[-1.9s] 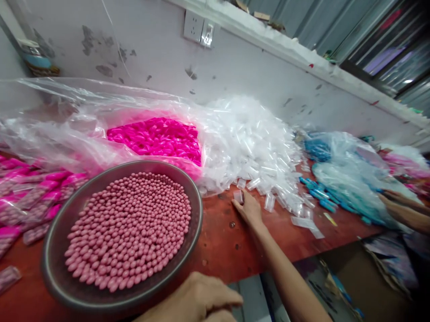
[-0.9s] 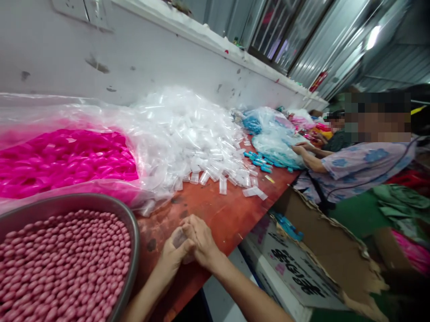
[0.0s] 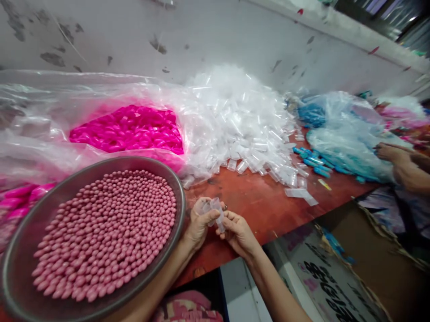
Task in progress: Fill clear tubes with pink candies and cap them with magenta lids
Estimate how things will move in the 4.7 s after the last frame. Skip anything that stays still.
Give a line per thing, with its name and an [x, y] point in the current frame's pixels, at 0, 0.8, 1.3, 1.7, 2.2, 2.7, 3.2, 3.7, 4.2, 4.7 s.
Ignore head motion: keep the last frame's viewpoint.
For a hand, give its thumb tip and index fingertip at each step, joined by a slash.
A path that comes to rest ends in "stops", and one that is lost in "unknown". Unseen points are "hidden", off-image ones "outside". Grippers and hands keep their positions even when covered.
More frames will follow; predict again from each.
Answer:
bunch of clear plastic tubes: [212, 211] [229, 238] [234, 246] [188, 209] [109, 218] [97, 221] [80, 224] [73, 231] hidden hidden
clear tube of pink candies: hidden hidden hidden hidden hidden hidden hidden hidden [71, 239] [74, 225]
left hand: [220, 211]/[213, 204] [236, 255]/[233, 216] [232, 257]/[211, 202] outside/[217, 263] [13, 275]/[7, 238] [13, 276]/[10, 245] [75, 235]/[71, 237] [55, 225]/[67, 215] [74, 233]/[89, 215] [60, 221]/[81, 205]
right hand: [222, 219]/[219, 219] [237, 263]/[230, 224] [226, 265]/[225, 226] [181, 228]/[173, 192] [108, 230]/[106, 230] unknown

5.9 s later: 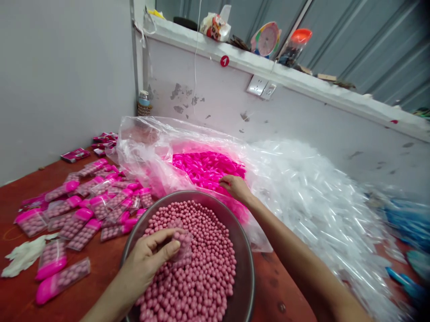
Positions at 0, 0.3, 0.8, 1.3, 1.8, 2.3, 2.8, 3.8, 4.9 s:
clear tube of pink candies: [181, 247] [183, 246] [179, 244] [164, 237] [172, 250] [174, 248] [170, 262] [166, 259] hidden
magenta lid: hidden hidden hidden [183, 229] [192, 257] [183, 237] [180, 258] [174, 255] hidden
left hand: [180, 242]/[186, 234] [180, 240]/[185, 231] [179, 238]/[185, 229] [163, 229]/[168, 221] [170, 245]/[178, 234] [175, 248]/[185, 233] [174, 259]/[188, 246] [171, 254]/[182, 238] [165, 249]/[170, 224]
right hand: [222, 182]/[219, 183] [207, 182]/[206, 182] [210, 176]/[208, 179] [189, 227]/[184, 224] [185, 234]/[178, 236] [186, 246]/[183, 225] [179, 268]/[184, 265] [176, 252]/[170, 248] [176, 261]/[179, 253]

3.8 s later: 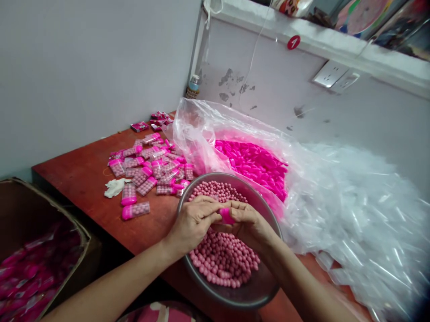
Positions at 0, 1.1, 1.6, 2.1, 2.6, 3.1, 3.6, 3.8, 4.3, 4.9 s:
clear tube of pink candies: hidden [223, 213] [231, 218] [232, 219] [229, 211] [224, 204] [221, 204] [224, 208] [225, 211] [222, 223]
magenta lid: hidden hidden hidden hidden hidden hidden [234, 204] [239, 220] [248, 217] [229, 222]
left hand: [224, 214]/[234, 204] [217, 208]/[221, 193] [230, 220]/[235, 212] [233, 219]/[236, 209] [231, 209]/[232, 205] [224, 205]/[227, 199] [222, 204]/[223, 196] [223, 208]/[228, 202] [223, 213]/[230, 205] [221, 224]/[233, 220]
right hand: [230, 213]/[221, 209] [221, 222]/[222, 218] [241, 224]/[235, 217] [240, 229]/[230, 206] [262, 161]/[262, 161] [265, 166]/[263, 159] [233, 208]/[230, 197] [236, 206]/[230, 203] [244, 213]/[240, 200] [229, 229]/[231, 228]

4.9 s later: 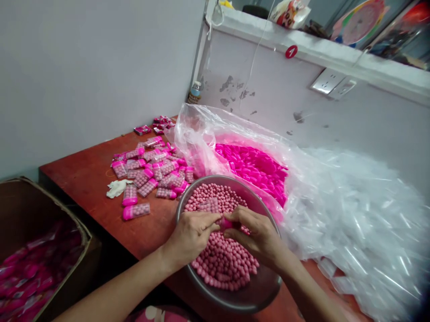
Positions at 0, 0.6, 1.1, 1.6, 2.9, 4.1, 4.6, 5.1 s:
clear tube of pink candies: [209, 207] hidden hidden [209, 210] [227, 214] [218, 201] [218, 204] [220, 211]
magenta lid: [226, 223] [236, 215] [225, 218] hidden hidden hidden hidden hidden
magenta lid: hidden hidden hidden hidden hidden [255, 180] [228, 203] [227, 207]
left hand: [219, 224]/[230, 220] [222, 217]/[228, 207] [218, 217]/[228, 210] [202, 168]/[199, 151] [228, 214]/[233, 212] [220, 196]/[223, 192] [221, 201]/[222, 198] [221, 211]/[230, 206]
right hand: [226, 229]/[228, 228] [251, 216]/[242, 206] [227, 214]/[217, 210] [219, 203]/[219, 198] [236, 223]/[235, 219] [254, 178]/[253, 181] [226, 210]/[223, 198] [230, 214]/[227, 208]

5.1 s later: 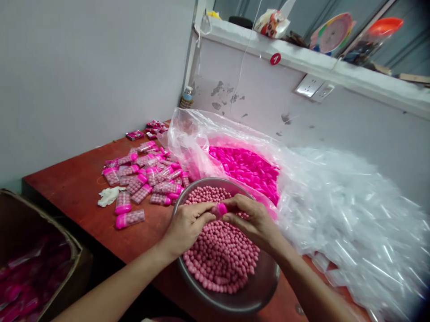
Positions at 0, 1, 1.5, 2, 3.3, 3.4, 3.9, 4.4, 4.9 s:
clear tube of pink candies: hidden hidden hidden [198, 213] [215, 211] [215, 210] [216, 210] [212, 210] [211, 210]
magenta lid: [222, 209] [227, 217] [218, 209] hidden hidden hidden hidden hidden hidden
magenta lid: hidden hidden hidden hidden hidden hidden [245, 192] [226, 215] [225, 213]
left hand: [216, 213]/[225, 208] [220, 217]/[228, 209] [213, 207]/[221, 198] [191, 184]/[192, 172] [219, 204]/[219, 202] [219, 205]/[219, 202] [220, 204]/[222, 199] [216, 202]/[213, 204] [212, 201]/[212, 201]
right hand: [225, 215]/[222, 210] [233, 215]/[223, 207] [222, 205]/[212, 202] [197, 221]/[201, 212] [264, 185]/[261, 184] [264, 184]/[262, 184] [257, 192]/[254, 191] [225, 218]/[219, 209] [224, 213]/[218, 204]

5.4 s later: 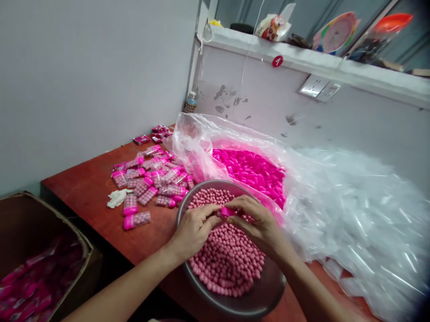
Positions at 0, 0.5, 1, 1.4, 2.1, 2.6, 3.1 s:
clear tube of pink candies: [219, 216] [227, 220] [218, 229] [211, 216] [214, 227] [217, 225] [209, 213]
magenta lid: [226, 212] [235, 215] [226, 227] [225, 209] [221, 225] [225, 223] [217, 208]
left hand: [220, 216]/[228, 209] [224, 222]/[234, 219] [219, 228]/[229, 226] [214, 212]/[221, 203] [217, 223]/[228, 219] [219, 223]/[228, 213] [209, 208]/[214, 195]
right hand: [230, 216]/[225, 206] [235, 222]/[230, 205] [225, 231]/[228, 235] [234, 225]/[231, 206] [225, 224]/[221, 217] [229, 215]/[223, 213] [227, 210]/[220, 205]

